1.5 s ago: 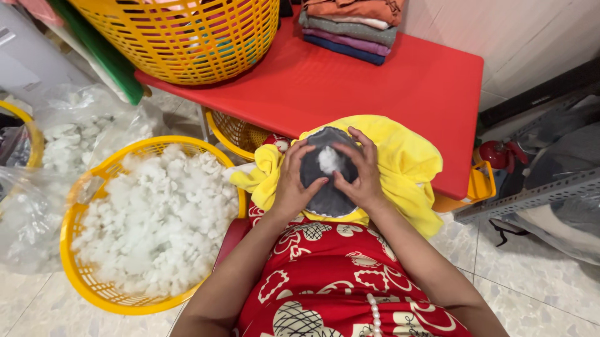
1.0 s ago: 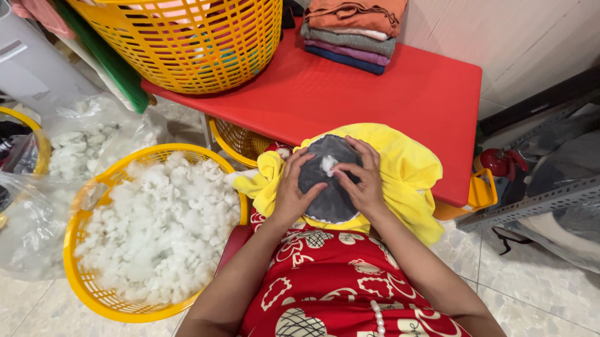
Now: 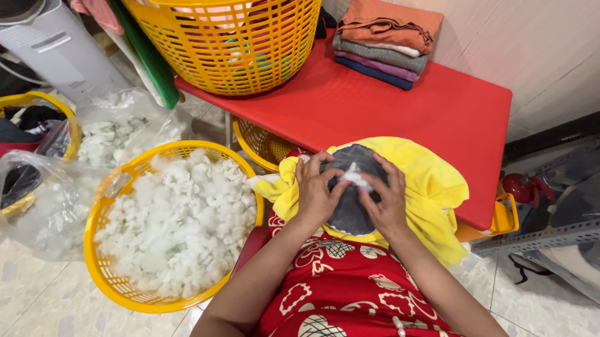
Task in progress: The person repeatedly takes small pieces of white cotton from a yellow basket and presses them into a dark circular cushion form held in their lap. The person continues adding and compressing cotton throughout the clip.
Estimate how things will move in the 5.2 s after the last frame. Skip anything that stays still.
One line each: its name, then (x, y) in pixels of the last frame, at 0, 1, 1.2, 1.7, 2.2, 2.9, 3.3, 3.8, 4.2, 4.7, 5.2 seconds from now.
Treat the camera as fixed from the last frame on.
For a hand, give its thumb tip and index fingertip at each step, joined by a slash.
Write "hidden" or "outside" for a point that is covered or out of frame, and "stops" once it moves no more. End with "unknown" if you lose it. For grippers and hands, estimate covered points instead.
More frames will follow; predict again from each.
white cotton tuft: (352, 177) (345, 179) (344, 178) (350, 172) (314, 158) (336, 174) (292, 159) hidden hidden hidden hidden
left hand: (347, 184)/(341, 175) (340, 185)/(339, 180) (335, 183)/(337, 180) (338, 172)/(344, 164) (305, 162)/(311, 154) (350, 175)/(344, 175) (291, 157)/(294, 158) (190, 235)/(184, 225) (201, 243)/(194, 246) (230, 249)/(211, 234) (220, 214)/(213, 215)
right hand: (360, 190)/(360, 174) (353, 187)/(351, 177) (355, 181)/(353, 173) (363, 185)/(359, 173) (363, 182)/(362, 173) (352, 186)/(349, 168) (354, 187)/(347, 173) (357, 178)/(348, 166) (360, 178)/(349, 166) (360, 181)/(350, 167) (366, 185)/(368, 158)

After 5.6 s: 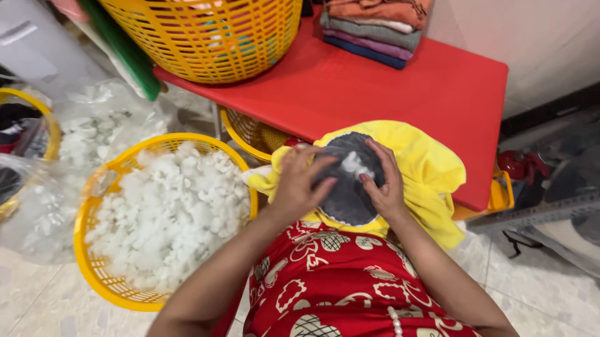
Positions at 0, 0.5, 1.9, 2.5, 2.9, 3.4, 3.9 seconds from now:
white cotton tuft: (353, 165) (353, 163) (316, 159) (193, 188) hidden hidden hidden
left hand: (332, 183)/(330, 162) (344, 166)/(336, 161) (313, 157)/(315, 145) (203, 186)/(195, 181) (229, 164)/(226, 147) (353, 175)/(342, 155) (346, 175)/(339, 167)
right hand: (362, 177)/(369, 143) (355, 179)/(359, 147) (365, 158)/(373, 150) (359, 166)/(360, 148) (361, 171)/(363, 149) (363, 174)/(369, 150) (358, 177)/(364, 149)

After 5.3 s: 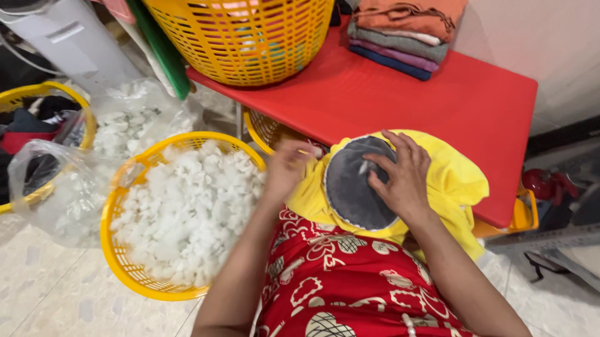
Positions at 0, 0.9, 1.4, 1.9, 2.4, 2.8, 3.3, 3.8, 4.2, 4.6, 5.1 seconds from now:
yellow plush cover with round gray cushion: (366, 185) (377, 180) (380, 187) (382, 188) (378, 188) (378, 184) (379, 185) (380, 182) (378, 181) (380, 183) (380, 173)
white cotton tuft: hidden (382, 160) (383, 168) (381, 164) (372, 168) (356, 161) (370, 167) (373, 162) (364, 159) (299, 143) hidden
left hand: (313, 156)/(312, 147) (364, 181)/(362, 156) (365, 185)/(363, 158) (377, 181)/(375, 148) (371, 173)/(368, 168) (356, 164)/(356, 153) (377, 176)/(374, 159) (379, 167)/(376, 154) (355, 159)/(357, 157) (290, 147)/(292, 145) (253, 222)/(237, 203)
right hand: (372, 177)/(369, 160) (383, 168)/(385, 162) (386, 181)/(385, 173) (382, 181)/(391, 161) (377, 179)/(377, 161) (381, 175)/(379, 166) (381, 177)/(379, 167) (398, 173)/(389, 166) (393, 174)/(387, 165) (395, 176)/(389, 166) (395, 169)/(387, 161)

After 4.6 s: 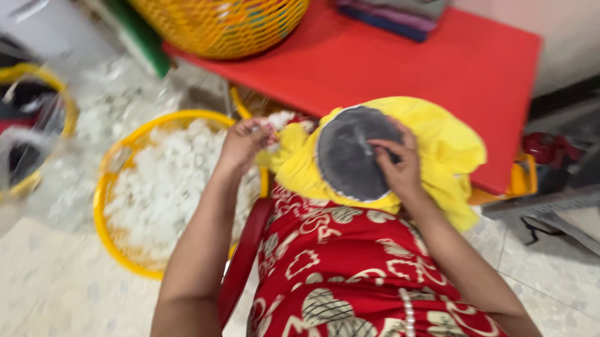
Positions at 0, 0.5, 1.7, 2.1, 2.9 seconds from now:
left hand: (268, 126)/(271, 124) (240, 205)/(222, 187) (332, 147)/(331, 143) (343, 155)/(343, 134) (353, 157)/(346, 141)
right hand: (377, 149)/(371, 139) (378, 142)/(368, 134) (344, 164)/(349, 138) (352, 152)/(354, 147) (364, 154)/(363, 136)

